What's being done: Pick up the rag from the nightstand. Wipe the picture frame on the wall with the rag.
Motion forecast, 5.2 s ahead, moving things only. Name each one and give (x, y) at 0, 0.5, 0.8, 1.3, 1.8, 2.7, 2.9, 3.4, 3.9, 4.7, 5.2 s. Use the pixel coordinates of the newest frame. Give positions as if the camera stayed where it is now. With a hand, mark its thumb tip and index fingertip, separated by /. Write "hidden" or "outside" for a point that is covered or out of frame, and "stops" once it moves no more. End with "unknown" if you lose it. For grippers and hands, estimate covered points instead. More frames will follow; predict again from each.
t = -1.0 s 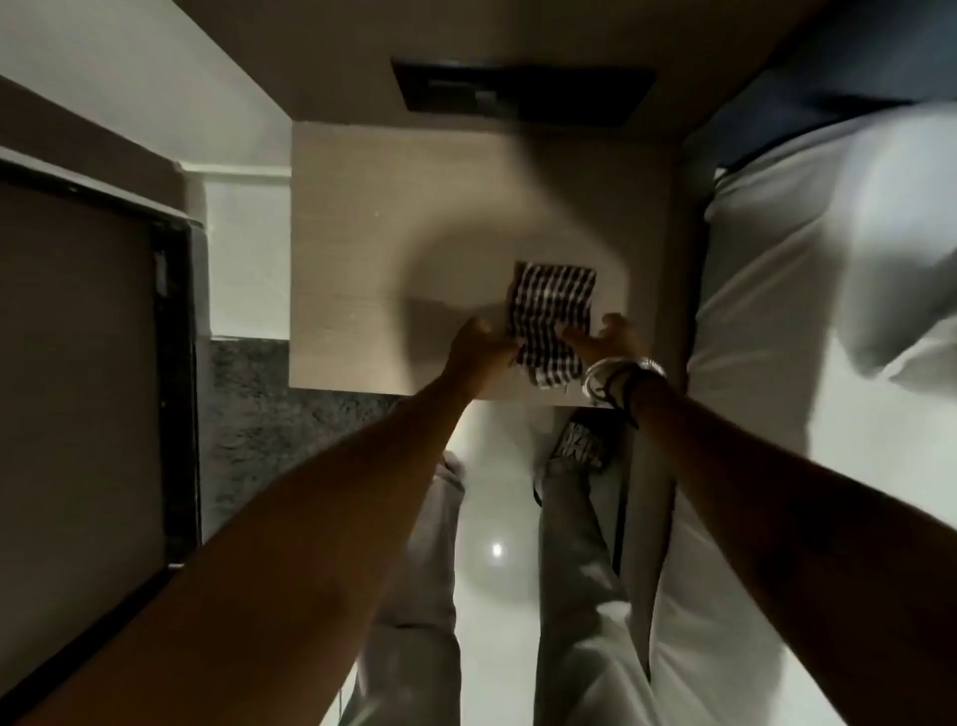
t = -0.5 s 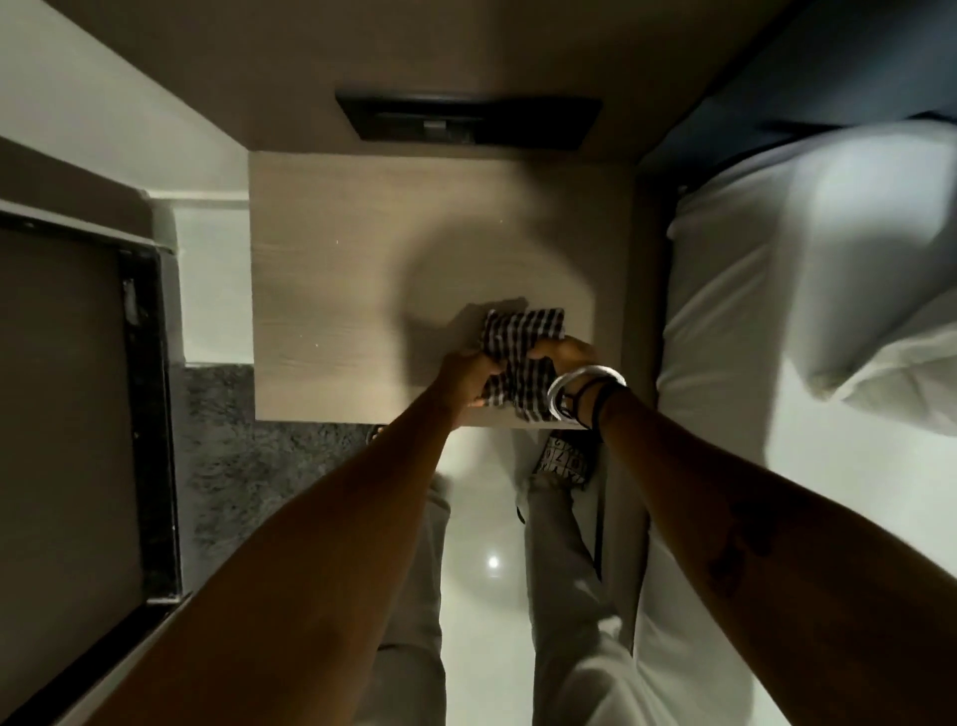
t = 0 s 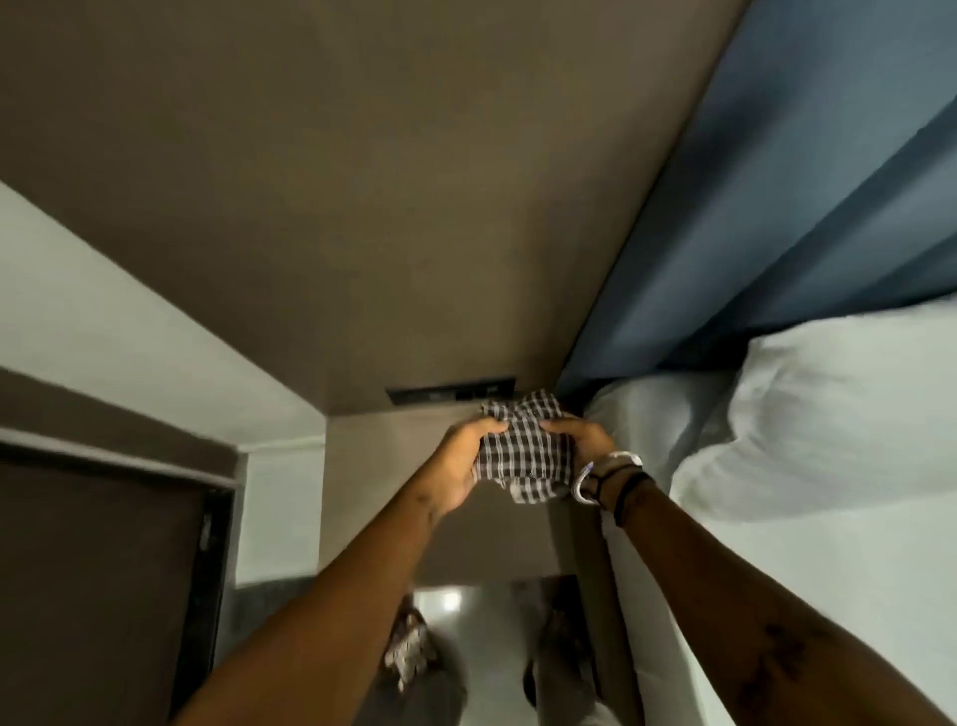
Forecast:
black and white checkered rag: (523, 446) outside hidden hidden hidden hidden hidden hidden hidden hidden hidden
left hand: (507, 432)/(517, 429) outside unknown
right hand: (534, 431)/(523, 421) outside unknown

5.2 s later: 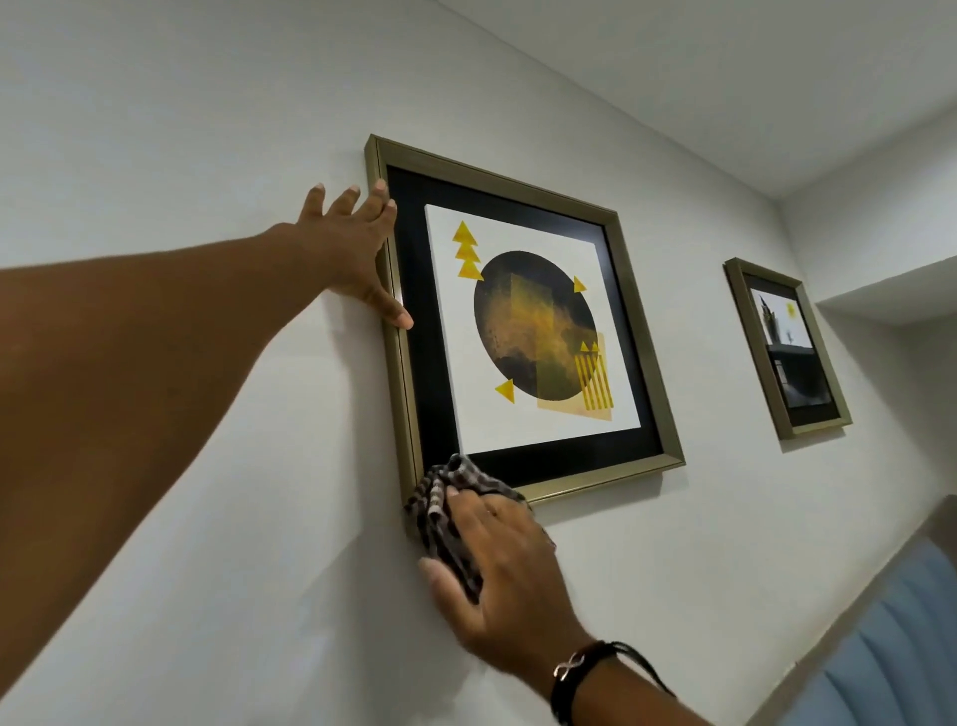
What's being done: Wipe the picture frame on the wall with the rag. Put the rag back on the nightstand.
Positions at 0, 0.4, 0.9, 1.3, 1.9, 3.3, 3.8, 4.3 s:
black and white checkered rag: (464, 512) (630, 465) (570, 477) (486, 490) (438, 255) hidden hidden hidden
left hand: (411, 327)/(392, 199) (407, 325)/(390, 198) (406, 327)/(389, 196) (404, 319)/(391, 200) (388, 254)/(392, 203) unknown
right hand: (430, 552)/(445, 495) (583, 471)/(597, 469) (514, 472)/(508, 467) (394, 506)/(425, 472) (372, 277)/(409, 232) unknown

